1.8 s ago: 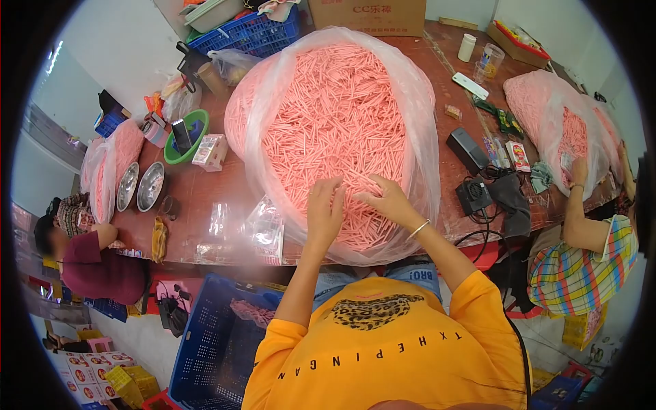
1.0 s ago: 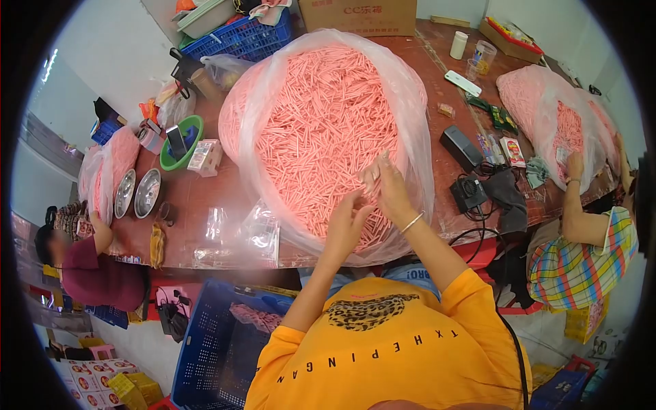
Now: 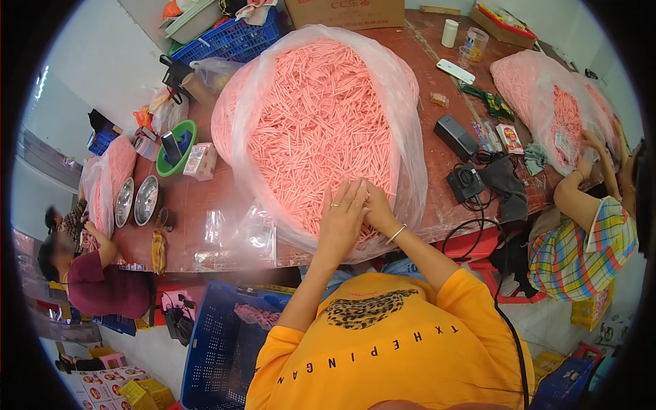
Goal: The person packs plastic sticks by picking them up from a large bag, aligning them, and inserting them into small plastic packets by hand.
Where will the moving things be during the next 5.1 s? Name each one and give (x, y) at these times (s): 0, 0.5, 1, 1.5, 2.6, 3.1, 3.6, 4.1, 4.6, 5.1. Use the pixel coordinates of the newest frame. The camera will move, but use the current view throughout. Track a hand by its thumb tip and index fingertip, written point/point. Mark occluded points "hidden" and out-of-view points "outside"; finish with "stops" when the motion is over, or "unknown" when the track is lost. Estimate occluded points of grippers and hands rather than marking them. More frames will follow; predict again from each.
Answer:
bunch of pink plastic sticks: (368, 186) (371, 189) (373, 199) (370, 207) (369, 200) (365, 197) (372, 186) (386, 190) (384, 179) (374, 191)
small clear printed packet: hidden hidden hidden hidden hidden (246, 213) (347, 204) (355, 203) (363, 212) (361, 212)
left hand: (363, 208)/(363, 183) (369, 208)/(366, 200) (353, 201)/(353, 193) (357, 206)/(359, 198) (257, 230)/(250, 228) (240, 224)/(241, 220) (340, 200)/(339, 199) (347, 195)/(348, 200) (352, 206)/(353, 211) (347, 201)/(352, 199)
right hand: (353, 191)/(351, 187) (382, 160)/(374, 182) (355, 198)/(349, 195) (355, 209)/(350, 201) (352, 203)/(359, 204) (347, 199)/(350, 201) (357, 195)/(358, 192) (370, 182)/(366, 194) (393, 145)/(362, 158) (378, 161)/(346, 173)

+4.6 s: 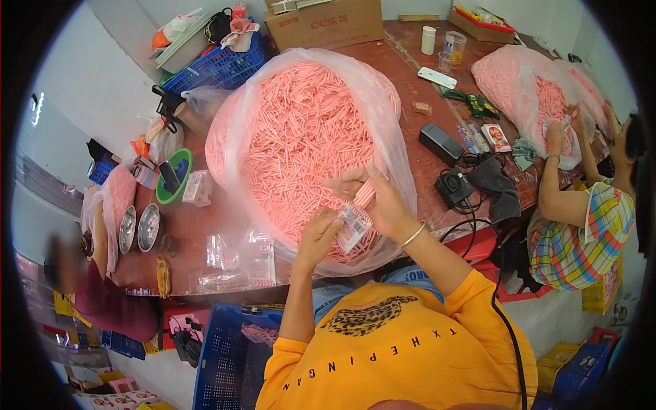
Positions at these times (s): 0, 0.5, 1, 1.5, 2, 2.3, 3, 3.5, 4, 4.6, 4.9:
bunch of pink plastic sticks: (365, 194) (357, 206) (351, 216) (340, 206) (251, 237) hidden hidden hidden hidden hidden hidden
small clear printed packet: (352, 227) (348, 226) (349, 224) (340, 205) (251, 237) hidden hidden hidden hidden hidden hidden
bunch of pink plastic sticks: hidden hidden hidden hidden hidden hidden hidden hidden (341, 193) (344, 195) (348, 204)
left hand: (340, 222)/(342, 226) (336, 218)/(341, 215) (335, 220)/(342, 216) (322, 212)/(320, 198) (250, 244)/(254, 242) (223, 257)/(206, 255) (314, 237)/(310, 230) (316, 238)/(313, 230) unknown
right hand: (371, 160)/(343, 176) (358, 177)/(330, 191) (340, 199)/(325, 203) (351, 202)/(352, 192) (327, 216)/(328, 217) (334, 222)/(336, 220) (346, 224)/(345, 209) (350, 230)/(348, 214) (336, 199)/(341, 197) (332, 197)/(340, 199) (340, 208)/(336, 200)

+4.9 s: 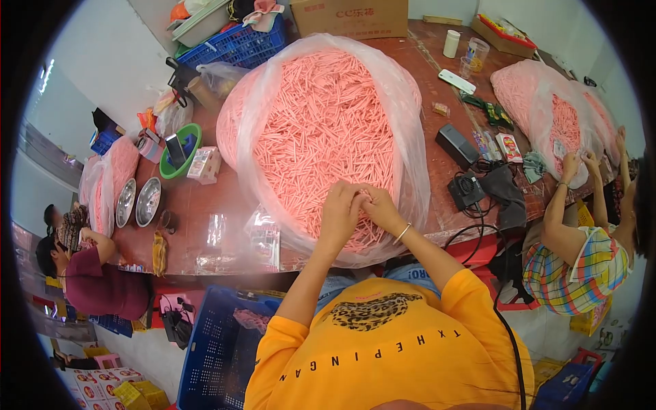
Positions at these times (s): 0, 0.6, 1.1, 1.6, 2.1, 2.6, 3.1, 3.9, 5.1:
bunch of pink plastic sticks: (364, 195) (356, 190) (371, 187) (383, 183) (385, 186) (382, 190) (385, 188) (376, 210) (372, 204)
small clear printed packet: hidden hidden hidden hidden hidden hidden hidden (254, 240) (353, 222)
left hand: (362, 197)/(360, 187) (335, 174)/(333, 169) (356, 190)/(373, 181) (358, 196)/(370, 187) (359, 204)/(347, 182) (359, 206)/(369, 194) (360, 221)/(363, 214) (253, 244)/(243, 248) (343, 214)/(341, 216)
right hand: (354, 198)/(350, 190) (353, 192)/(361, 194) (364, 172)/(362, 186) (370, 178)/(374, 184) (370, 181)/(368, 187) (371, 181)/(367, 193) (378, 175)/(365, 189) (357, 206)/(358, 206) (356, 208)/(355, 207)

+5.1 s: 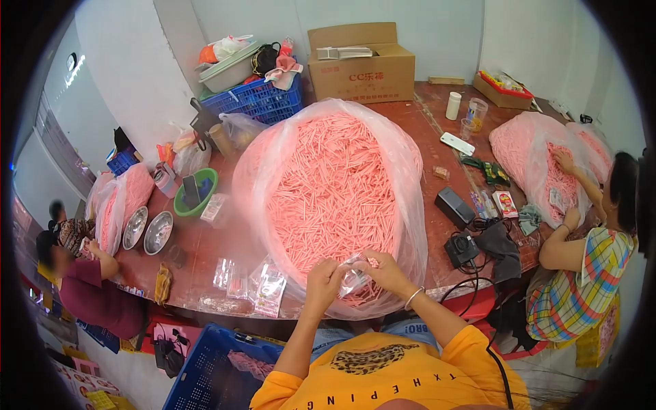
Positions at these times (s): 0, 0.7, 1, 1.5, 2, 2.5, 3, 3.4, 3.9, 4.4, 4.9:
bunch of pink plastic sticks: (372, 261) (372, 254) (392, 237) (369, 246) (351, 258) (341, 256) hidden hidden hidden hidden hidden
small clear printed packet: (354, 277) (350, 267) (349, 270) (358, 270) (349, 261) (340, 256) hidden hidden hidden hidden hidden
small clear printed packet: hidden hidden hidden hidden hidden hidden (350, 274) (345, 269) (329, 256) stops
left hand: (346, 269)/(343, 271) (342, 261)/(345, 257) (335, 259)/(338, 258) (345, 262)/(353, 263) (333, 255)/(337, 247) (335, 266)/(335, 259) (265, 279)/(251, 267) (336, 272)/(335, 265) (328, 265)/(319, 254) stops
right hand: (357, 265)/(356, 264) (355, 256)/(353, 252) (376, 234)/(364, 246) (371, 221)/(344, 233) (351, 256)/(353, 235) (344, 263)/(346, 255) (363, 266)/(364, 260) (384, 261)/(384, 257) (385, 255)/(378, 248) (364, 256)/(361, 245) (357, 241)/(361, 239)

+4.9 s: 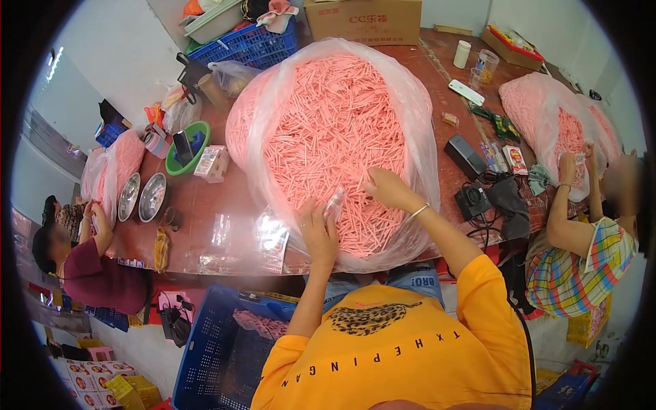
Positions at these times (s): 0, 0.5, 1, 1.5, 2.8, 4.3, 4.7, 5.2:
small clear printed packet: (334, 204) (329, 206) (323, 209) (332, 205) (351, 203) (341, 211) stops
bunch of pink plastic sticks: (366, 181) (366, 185) (363, 198) (375, 191) (373, 182) (378, 195) (389, 189) (387, 195)
left hand: (330, 216)/(323, 204) (331, 215)/(324, 204) (331, 215)/(324, 206) (331, 215)/(325, 205) (352, 197)/(349, 189) (363, 201)/(365, 192) (359, 204)/(360, 199) (386, 214)/(391, 198)
right hand: (364, 188)/(368, 185) (359, 188)/(369, 190) (360, 211)/(371, 198) (365, 182)/(360, 186) (366, 181)/(363, 181) (371, 194)/(368, 198) (380, 182)/(381, 188) (371, 210)/(372, 206)

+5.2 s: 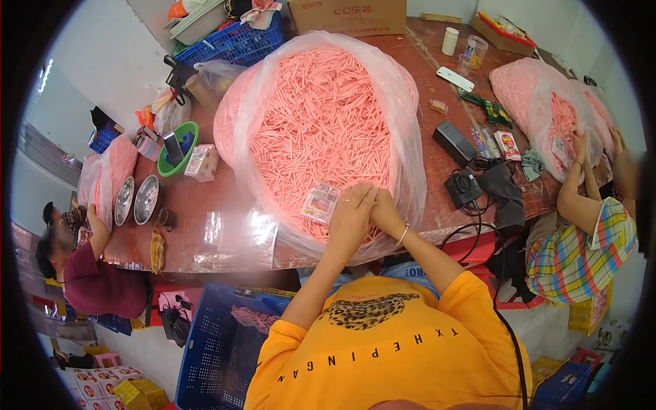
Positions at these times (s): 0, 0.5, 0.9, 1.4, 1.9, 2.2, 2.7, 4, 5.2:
small clear printed packet: (320, 203) (320, 203) (320, 203) (320, 203) (320, 203) (318, 203) (337, 201) (364, 215) hidden
bunch of pink plastic sticks: (373, 185) (372, 191) (367, 189) (377, 205) (377, 197) (374, 200) (370, 193) (374, 185) (368, 196)
left hand: (371, 204)/(375, 188) (369, 204)/(361, 174) (353, 193)/(357, 178) (377, 216)/(374, 185) (364, 213)/(361, 190) (311, 200)/(302, 205) (336, 203)/(335, 202) (353, 211)/(353, 215) (353, 196)/(359, 185)
right hand: (358, 200)/(359, 196) (359, 190)/(358, 191) (365, 176)/(355, 184) (359, 201)/(358, 199) (361, 194)/(361, 199) (358, 196)/(361, 203) (352, 198)/(352, 191) (376, 156)/(346, 167) (350, 198)/(343, 192)

